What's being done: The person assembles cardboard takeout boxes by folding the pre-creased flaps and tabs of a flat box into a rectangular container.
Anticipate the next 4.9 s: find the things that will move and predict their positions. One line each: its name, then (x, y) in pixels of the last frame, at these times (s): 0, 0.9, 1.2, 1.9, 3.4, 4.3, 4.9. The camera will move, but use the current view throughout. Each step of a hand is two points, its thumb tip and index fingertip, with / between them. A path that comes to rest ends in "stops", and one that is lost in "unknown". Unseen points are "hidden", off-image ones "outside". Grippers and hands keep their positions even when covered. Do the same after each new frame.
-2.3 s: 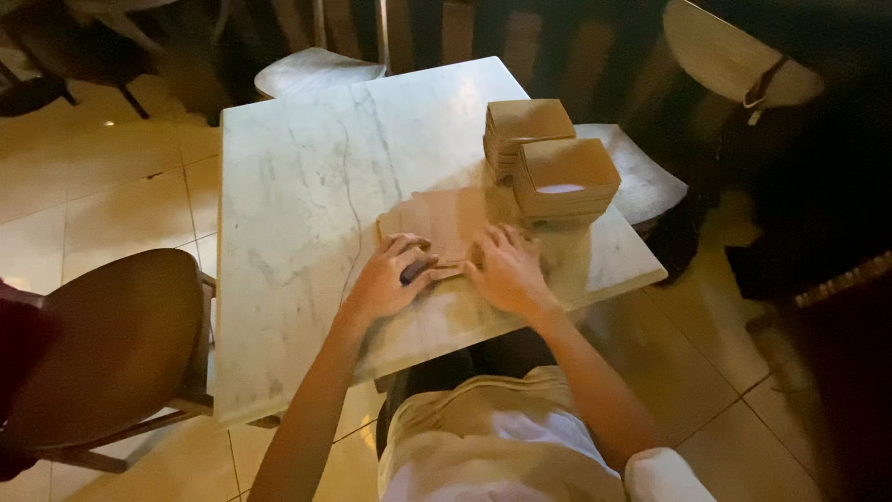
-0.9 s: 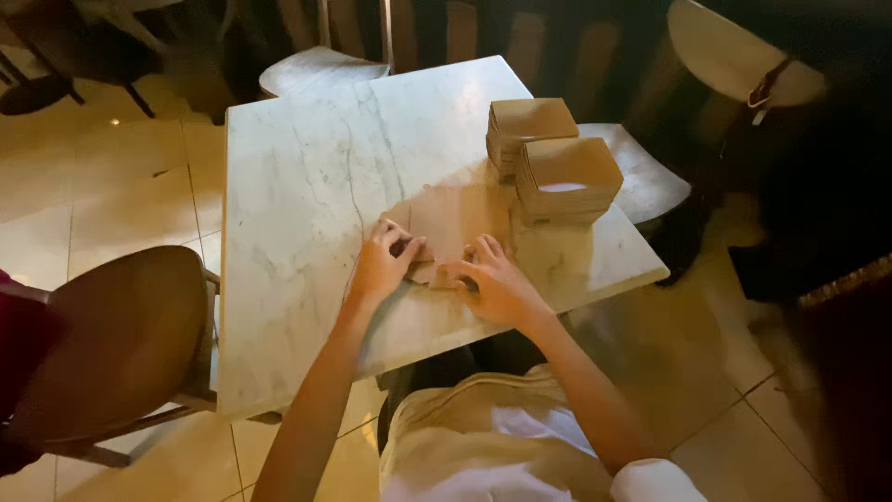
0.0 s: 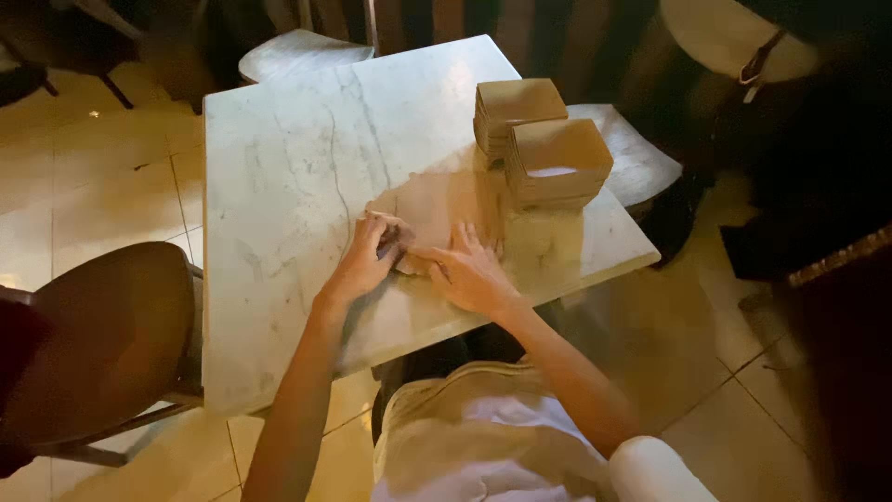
left hand: (405, 246)/(401, 225) (454, 262)/(460, 228) (455, 266)/(463, 233) (453, 257)/(467, 237) (427, 248)/(419, 251) (422, 257)/(407, 250) (425, 255)/(418, 241)
right hand: (433, 265)/(419, 260) (485, 248)/(477, 245) (479, 212)/(473, 207) (494, 237)/(490, 239) (461, 246)/(462, 241) (426, 274)/(426, 243) (488, 254)/(482, 231)

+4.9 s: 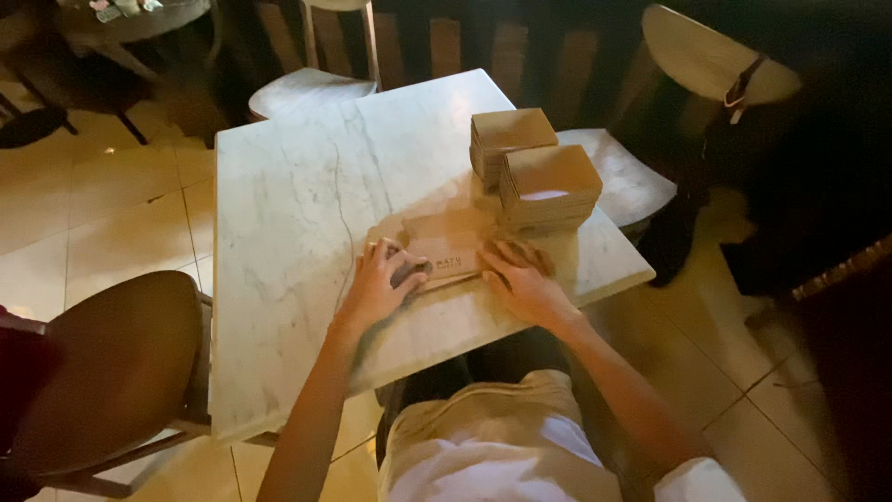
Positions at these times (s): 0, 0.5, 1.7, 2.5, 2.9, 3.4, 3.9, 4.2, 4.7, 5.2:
left hand: (424, 274)/(418, 261) (426, 285)/(441, 262) (417, 281)/(413, 267) (417, 274)/(415, 271) (428, 282)/(419, 263) (412, 265)/(406, 270) (408, 259)/(397, 242) (404, 274)/(398, 248) (404, 277)/(409, 251) (467, 268)/(465, 254)
right hand: (485, 272)/(480, 250) (457, 289)/(457, 281) (448, 256)/(461, 261) (458, 270)/(449, 257) (464, 265)/(469, 259) (437, 271)/(448, 279) (430, 289)/(435, 287) (435, 285)/(430, 286) (454, 275)/(441, 244) (483, 255)/(477, 255)

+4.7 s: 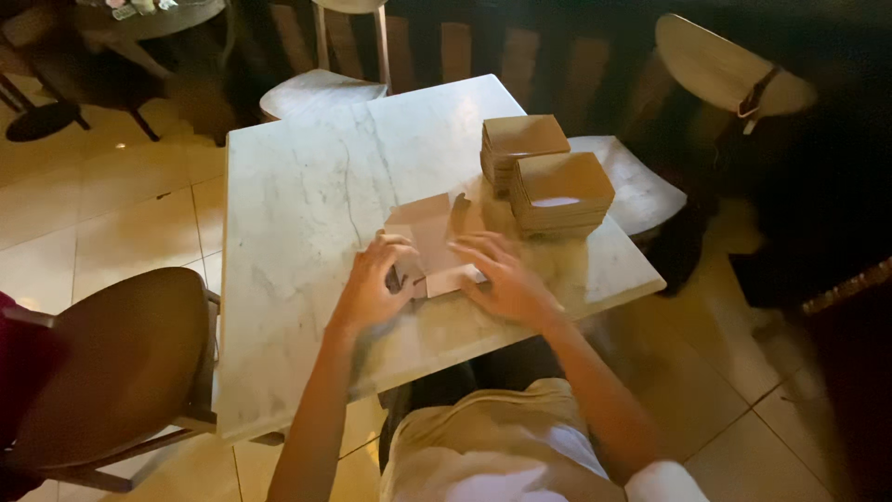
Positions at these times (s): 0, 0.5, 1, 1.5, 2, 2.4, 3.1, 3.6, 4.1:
left hand: (412, 282)/(418, 256) (475, 274)/(473, 260) (475, 274)/(473, 264) (472, 275)/(474, 263) (473, 279)/(471, 250) (446, 301)/(451, 286) (436, 271)/(422, 259) (430, 271)/(428, 255) (428, 269)/(423, 262)
right hand: (462, 280)/(450, 249) (492, 262)/(485, 261) (482, 242)/(484, 234) (498, 255)/(490, 256) (493, 267)/(496, 259) (469, 326)/(465, 284) (465, 273)/(464, 251) (463, 272)/(454, 254) (477, 270)/(464, 246)

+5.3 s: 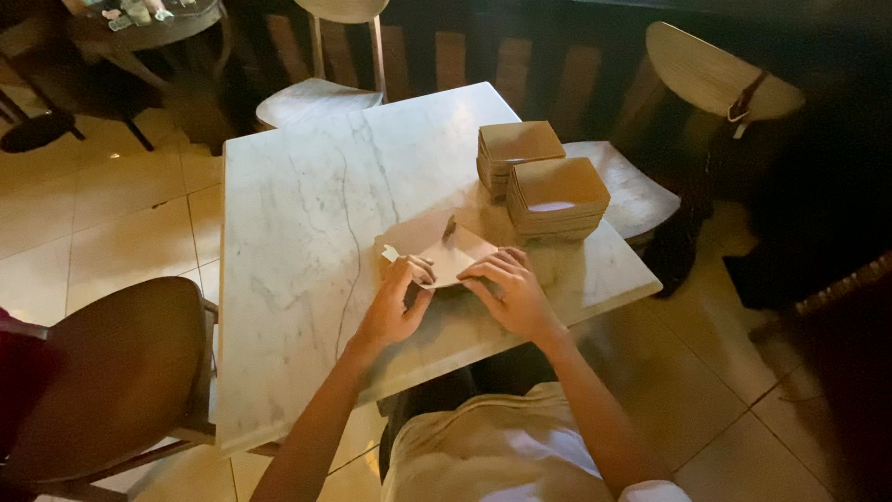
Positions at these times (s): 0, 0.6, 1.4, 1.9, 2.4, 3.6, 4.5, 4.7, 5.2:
brown cardboard takeout box: (440, 257) (433, 247) (434, 252) (437, 251) (435, 248) (421, 246) (428, 249) (427, 250) (438, 258)
left hand: (433, 286)/(429, 285) (422, 273)/(423, 277) (431, 273)/(429, 258) (431, 284)/(434, 263) (430, 266)/(421, 251) (420, 250)/(424, 255) (438, 264)/(437, 266) (436, 262)/(435, 264) (436, 270)/(431, 271)
right hand: (464, 278)/(461, 276) (455, 260)/(457, 253) (443, 253)/(441, 264) (447, 259)/(450, 276) (458, 261)/(447, 230) (444, 272)/(434, 231) (445, 265)/(434, 234) (442, 265)/(427, 238) (438, 274)/(434, 236)

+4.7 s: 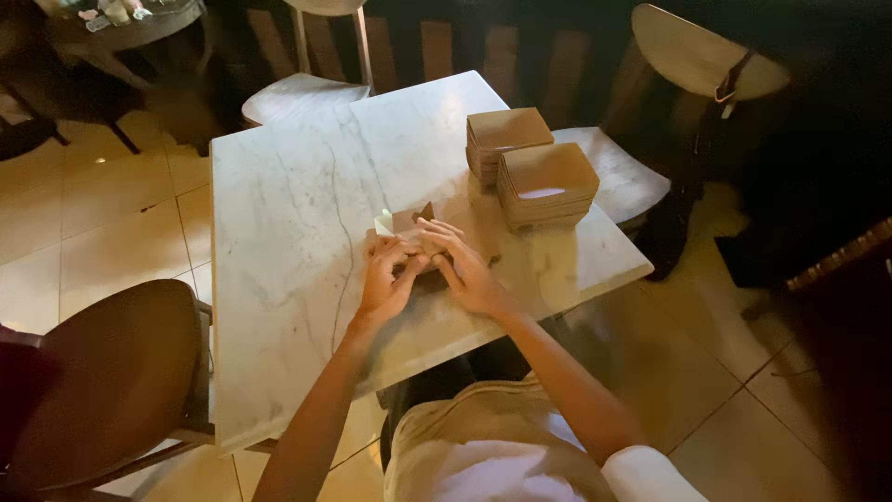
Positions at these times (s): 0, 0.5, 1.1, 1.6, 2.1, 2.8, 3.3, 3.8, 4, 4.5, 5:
brown cardboard takeout box: (417, 241) (428, 250) (428, 246) (427, 245) (427, 244) (438, 241) stops
left hand: (426, 254)/(426, 256) (427, 261)/(422, 263) (401, 278)/(410, 254) (402, 256)/(401, 255) (410, 242)/(405, 227) (405, 235)/(418, 245) (438, 234)/(429, 234) (450, 248)/(457, 222) (447, 251)/(454, 217) stops
right hand: (432, 256)/(416, 230) (428, 266)/(423, 227) (444, 266)/(449, 265) (445, 252)/(446, 236) (456, 236)/(454, 224) (446, 229)/(448, 223) (453, 229)/(454, 235) (457, 237)/(469, 248) stops

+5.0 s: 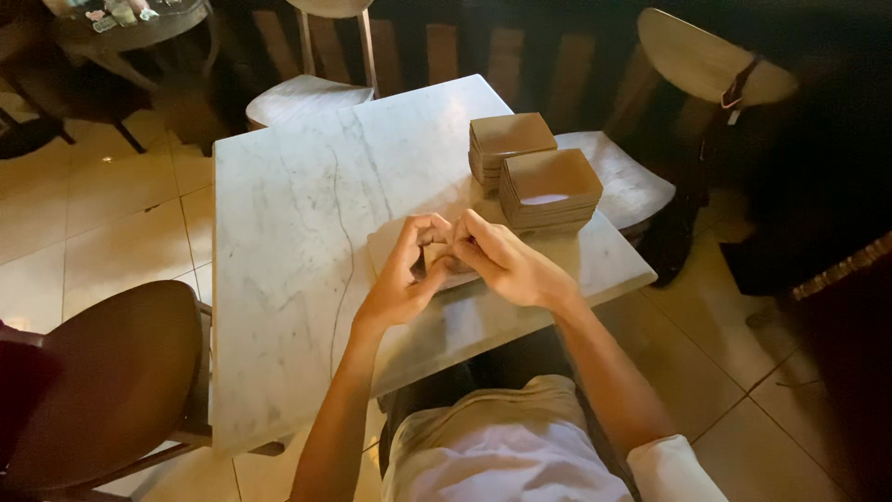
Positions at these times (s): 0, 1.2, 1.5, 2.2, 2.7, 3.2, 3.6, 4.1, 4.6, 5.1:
brown cardboard takeout box: (443, 252) (449, 235) (453, 230) (460, 220) (457, 230) (449, 238) (446, 233) (457, 215) (474, 236) (480, 219)
left hand: (451, 259)/(450, 225) (450, 231)/(447, 227) (431, 221)/(431, 236) (450, 225)/(451, 234) (444, 228)/(449, 236) (448, 235)/(451, 241) (404, 226)/(408, 229) (460, 252)/(465, 222) (430, 232)/(436, 231) (432, 223)/(441, 195)
right hand: (460, 244)/(467, 254) (474, 224)/(469, 224) (501, 212)/(500, 215) (483, 216)/(494, 213) (468, 228)/(482, 203) (464, 237)/(462, 194) (499, 227)/(481, 208) (468, 252)/(467, 241) (497, 245)/(502, 222) (482, 261)/(486, 252)

